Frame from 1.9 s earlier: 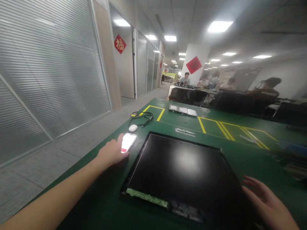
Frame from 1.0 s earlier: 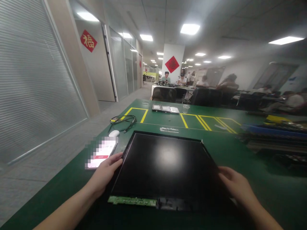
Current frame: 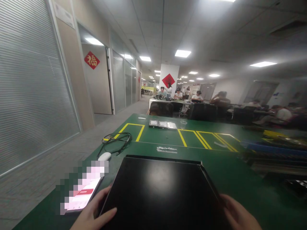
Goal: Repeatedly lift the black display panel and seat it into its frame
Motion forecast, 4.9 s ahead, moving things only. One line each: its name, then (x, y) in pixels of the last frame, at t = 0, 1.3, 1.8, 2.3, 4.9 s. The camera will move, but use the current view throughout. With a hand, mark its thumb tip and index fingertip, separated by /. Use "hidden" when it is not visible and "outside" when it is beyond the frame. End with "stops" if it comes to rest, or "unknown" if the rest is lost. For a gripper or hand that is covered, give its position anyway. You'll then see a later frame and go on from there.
black display panel: (162, 195) (189, 187) (218, 189) (243, 190) (153, 207)
left hand: (115, 203)/(115, 189) (107, 201)/(119, 187) (119, 225)/(128, 203) (119, 224)/(127, 204) (89, 199)/(103, 183)
right hand: (224, 208)/(218, 198) (267, 228)/(256, 197) unknown

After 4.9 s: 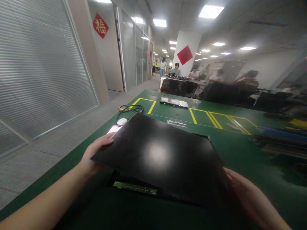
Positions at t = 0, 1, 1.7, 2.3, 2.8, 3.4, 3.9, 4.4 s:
black display panel: (163, 155) (168, 153) (168, 152) (169, 152) (168, 152) (168, 152) stops
left hand: (116, 139)/(125, 133) (127, 142)/(133, 135) (132, 141)/(134, 135) (133, 143)/(134, 136) (130, 141)/(135, 136) (131, 140)/(135, 136) (131, 140)/(136, 135) (132, 142)/(137, 136)

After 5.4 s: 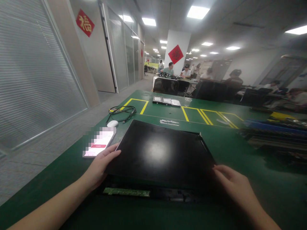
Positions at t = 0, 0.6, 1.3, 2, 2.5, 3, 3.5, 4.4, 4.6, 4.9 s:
left hand: (124, 150)/(127, 144) (124, 149)/(127, 142) (124, 150)/(127, 143) (125, 149)/(125, 140) (125, 150)/(124, 140) (125, 150)/(124, 140) (122, 148)/(125, 142) (123, 155)/(124, 150) stops

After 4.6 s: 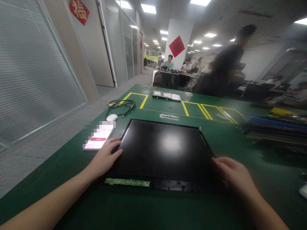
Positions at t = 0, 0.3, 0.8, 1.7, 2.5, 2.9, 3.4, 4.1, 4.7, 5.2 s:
left hand: (122, 148)/(124, 144) (123, 148)/(124, 143) (123, 147)/(125, 143) (124, 143)/(124, 137) (125, 146)/(124, 137) (124, 145)/(122, 138) (124, 146)/(124, 140) (124, 150)/(124, 141) (124, 169)/(133, 157) (119, 151)/(124, 142)

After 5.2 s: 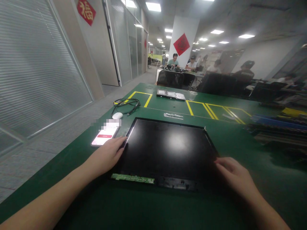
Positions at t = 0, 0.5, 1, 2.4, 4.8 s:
black display panel: (169, 149) (169, 147) (167, 145) (168, 144) (241, 148)
left hand: (125, 148)/(129, 139) (123, 143)/(128, 137) (129, 141)/(125, 138) (129, 142)/(132, 135) (135, 158)/(139, 147)
right hand: (217, 163)/(214, 163) (217, 163)/(214, 164) (217, 162)/(215, 164) (222, 158)/(223, 153) (253, 166)/(260, 169)

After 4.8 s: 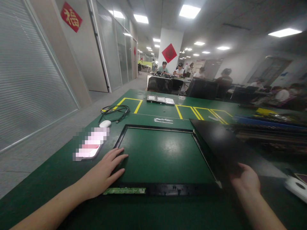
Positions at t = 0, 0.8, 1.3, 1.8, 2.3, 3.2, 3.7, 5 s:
black display panel: (225, 147) hidden hidden (166, 156) (151, 145) (156, 146) (153, 145) (157, 150)
left hand: (124, 168)/(128, 156) (123, 168)/(128, 155) (110, 145)/(119, 143) (105, 149)/(112, 140) (99, 144)/(105, 132) (111, 150)/(115, 137) (110, 149)/(115, 135) (116, 159)/(116, 144)

